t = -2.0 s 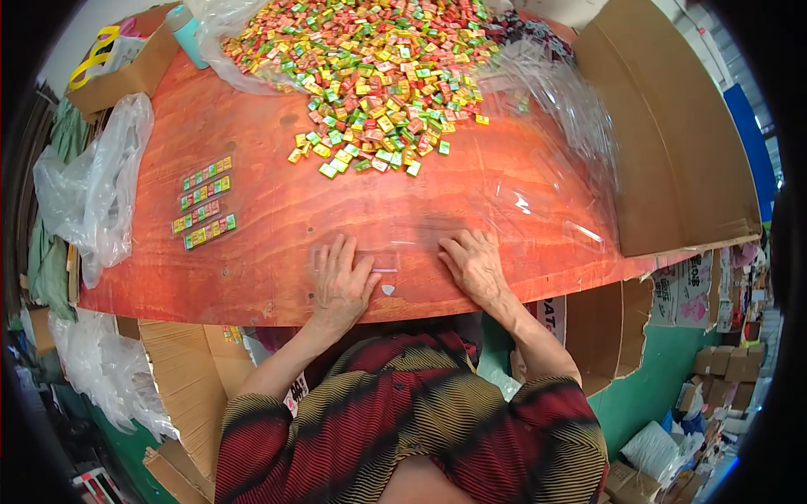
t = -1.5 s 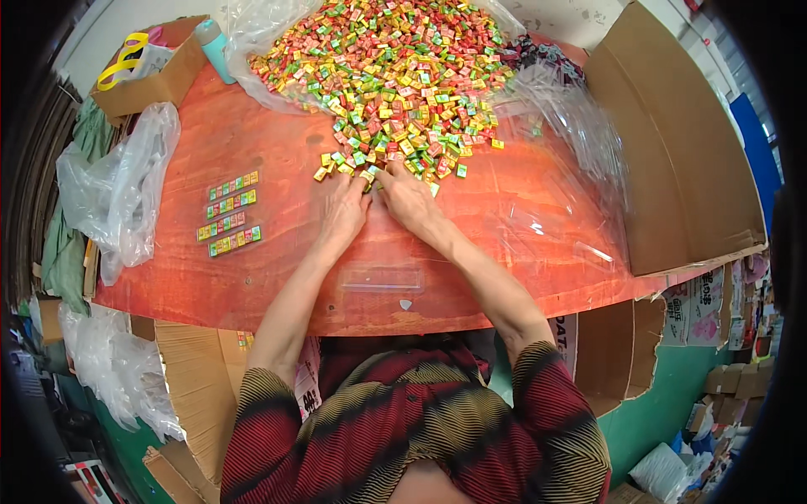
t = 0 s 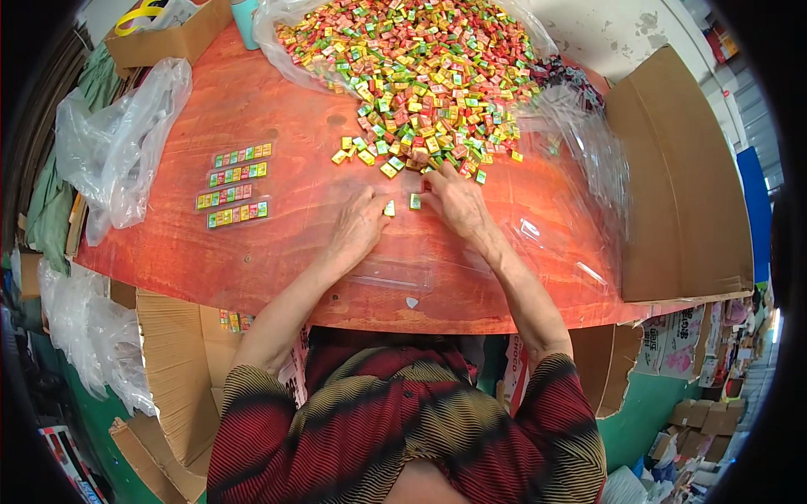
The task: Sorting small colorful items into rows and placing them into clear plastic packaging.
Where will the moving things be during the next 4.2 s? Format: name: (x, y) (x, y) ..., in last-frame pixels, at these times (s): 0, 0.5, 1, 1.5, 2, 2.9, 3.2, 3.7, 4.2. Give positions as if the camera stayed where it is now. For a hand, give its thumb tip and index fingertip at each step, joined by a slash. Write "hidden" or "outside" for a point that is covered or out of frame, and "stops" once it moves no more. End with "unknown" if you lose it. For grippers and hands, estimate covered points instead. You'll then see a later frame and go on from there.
red wrapped candy: hidden hidden hidden hidden (442, 202) (465, 206) (469, 210) (438, 218) (437, 218)
left hand: (388, 221)/(390, 201) (366, 206)/(367, 179) (411, 223)/(410, 199) (418, 223)/(418, 200) (421, 228)/(422, 198) (412, 221)/(410, 202) unknown
right hand: (428, 200)/(429, 186) (402, 219)/(406, 193) (410, 180)/(414, 172) (432, 197)/(433, 188) (456, 203)/(457, 195) (466, 211)/(474, 207) (465, 170)/(472, 163) (447, 213)/(448, 210) (460, 219)/(462, 201)

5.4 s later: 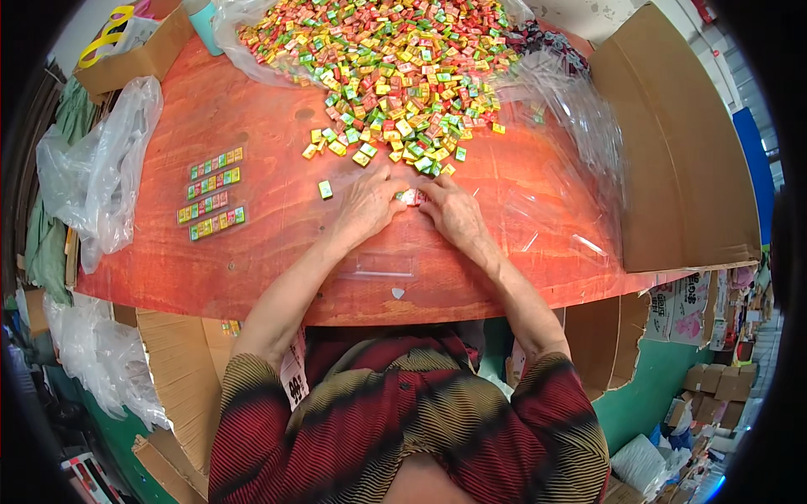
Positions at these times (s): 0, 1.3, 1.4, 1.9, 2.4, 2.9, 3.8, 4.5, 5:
clear plastic tray: (376, 265) (356, 251) (349, 250) (308, 245) (294, 243) stops
clear plastic tray: hidden (432, 209) (428, 212) (521, 200) hidden hidden (414, 269) stops
yellow wrapped candy: hidden hidden hidden hidden hidden (380, 177) (383, 184) (377, 188) (369, 194)
left hand: (405, 207)/(407, 187) (397, 287)/(388, 240) (389, 286)/(384, 241) (349, 268)/(338, 231) (334, 238)/(319, 208) (353, 199)/(348, 187) (382, 200)/(378, 178) (378, 199)/(375, 183) (370, 206)/(371, 186)
right hand: (426, 206)/(422, 185) (439, 258)/(442, 228) (455, 254)/(452, 232) (516, 217)/(513, 204) (351, 163)/(340, 148) (422, 212)/(418, 199) (398, 194)/(394, 181) (396, 133)/(395, 127) (389, 188)/(391, 180)

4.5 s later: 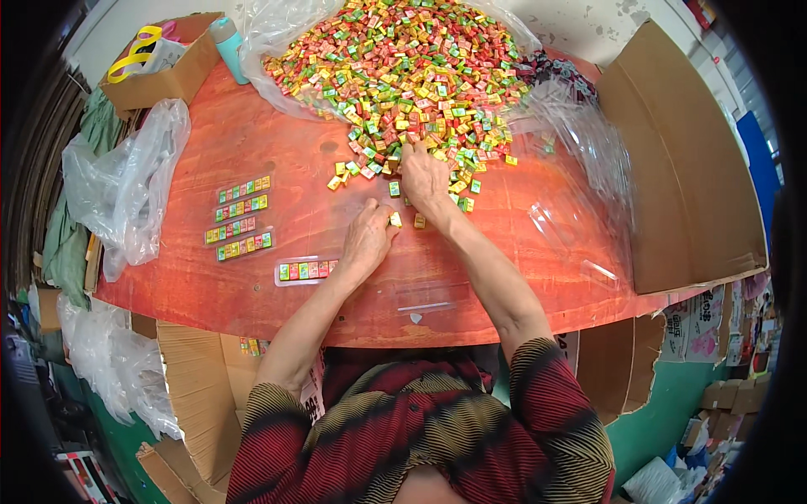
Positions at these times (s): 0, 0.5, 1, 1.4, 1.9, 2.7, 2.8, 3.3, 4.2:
yellow wrapped candy: (396, 219) (388, 225) (400, 230) (400, 230) (408, 234) hidden hidden hidden hidden
red wrapped candy: hidden (403, 231) (408, 229) (409, 230) (417, 232) stops
yellow wrapped candy: hidden hidden hidden hidden hidden (473, 210) (473, 210) (467, 216) (445, 235)
left hand: (396, 230)/(394, 214) (389, 236)/(390, 217) (406, 244)/(406, 220) (409, 242)/(408, 221) (424, 248)/(427, 221) stops
right hand: (413, 167)/(413, 161) (407, 219)/(409, 212) (431, 232)/(433, 223) (432, 218)/(429, 209) (458, 219)/(463, 205) (471, 236)/(476, 226) (459, 244)/(464, 230) (468, 223)/(474, 215) (453, 251)/(458, 223)

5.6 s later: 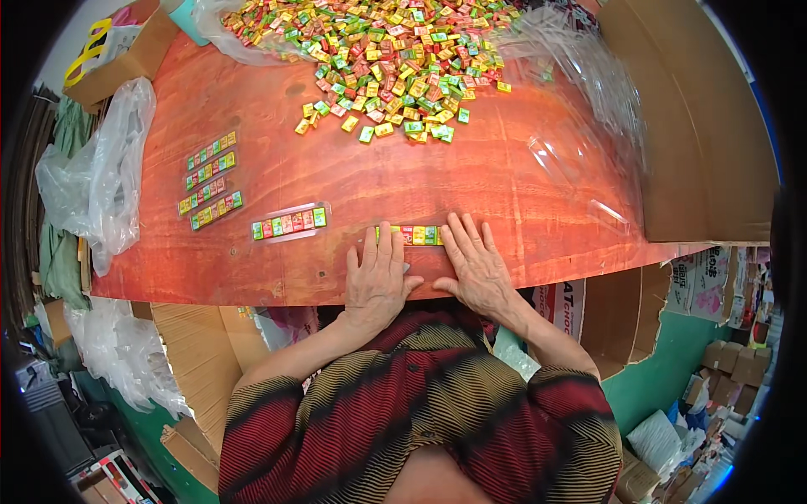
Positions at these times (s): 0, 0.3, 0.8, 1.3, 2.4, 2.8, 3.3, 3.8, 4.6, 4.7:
clear plastic tray: (289, 223) (289, 223) (289, 223) (289, 223) (289, 223) (289, 223) (292, 223) (224, 245) (190, 188) (187, 205)
clear plastic tray: (411, 236) (403, 237) (413, 241) (408, 239) (407, 239) (401, 241) (307, 256) (245, 265) (196, 208) (197, 223)
clear plastic tray: hidden hidden hidden hidden hidden hidden hidden hidden (518, 183) (486, 196)
left hand: (420, 281)/(399, 235) (434, 279)/(425, 226) (426, 283)/(418, 231) unknown
right hand: (435, 290)/(448, 229) (436, 292)/(446, 231) (439, 279)/(454, 227) (441, 263)/(441, 231) (424, 253)/(428, 228) (442, 244)/(454, 202) (431, 257)/(437, 211) (437, 254)/(433, 217) (520, 191)/(529, 172) (493, 203)/(500, 182)

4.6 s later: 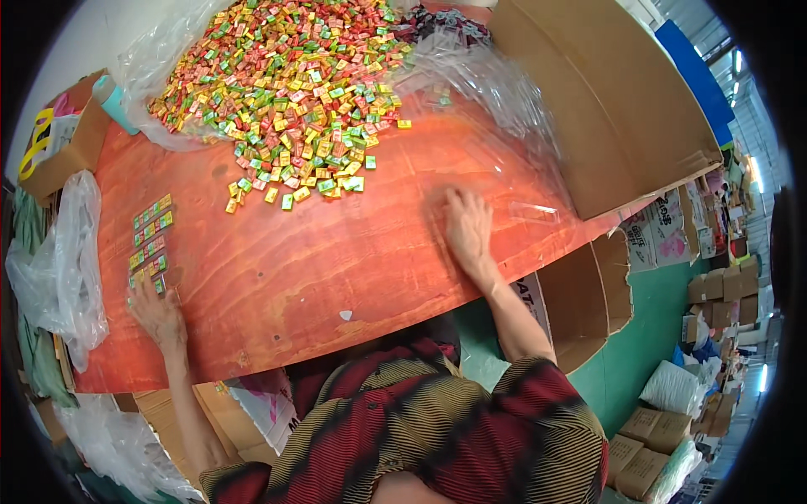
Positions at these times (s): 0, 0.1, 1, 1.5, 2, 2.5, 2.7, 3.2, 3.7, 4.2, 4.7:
clear plastic tray: (146, 276) (146, 292) stops
clear plastic tray: (441, 208) (413, 228) (332, 245) (301, 246) (324, 281) stops
yellow wrapped candy: hidden hidden hidden hidden hidden hidden hidden (296, 215) (283, 228) (265, 238) hidden
green wrapped candy: hidden hidden hidden hidden hidden hidden hidden hidden (274, 182) (279, 215) (283, 219)
left hand: (173, 289)/(149, 271) (213, 290)/(191, 266) (350, 279)/(335, 249) (276, 227)/(256, 201) (295, 224)/(286, 201) (327, 289)/(316, 265) (305, 276)/(293, 252) (300, 228)/(292, 207) (291, 232)/(281, 221) (274, 243)/(266, 219) (289, 232)/(278, 210)
right hand: (446, 214)/(450, 194) (423, 233)/(424, 211) (422, 277)/(414, 264) (335, 223)/(324, 204) (303, 210)/(297, 200) (341, 273)/(332, 258) (368, 241)/(363, 226) (323, 214)/(316, 204) (286, 195)/(283, 189) (312, 214)/(304, 201) (297, 219)/(290, 210)

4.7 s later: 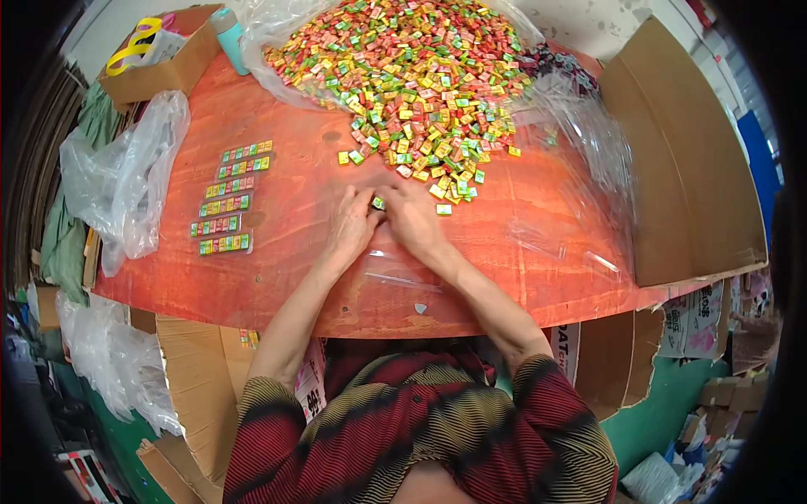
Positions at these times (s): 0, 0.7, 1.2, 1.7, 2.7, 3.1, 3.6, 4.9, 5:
green wrapped candy: (378, 203) (400, 217) hidden hidden hidden hidden hidden hidden hidden
left hand: (380, 216)/(375, 193) (406, 223)/(405, 202) (414, 226)/(411, 203) (431, 223)/(431, 206) (432, 228)/(433, 212) stops
right hand: (393, 207)/(389, 196) (418, 215)/(420, 207) (444, 216)/(437, 203) (446, 227)/(456, 222) (463, 211)/(457, 197) (477, 216)/(478, 200) (476, 228)/(478, 215) (452, 199)/(454, 197) (461, 198)/(464, 197)

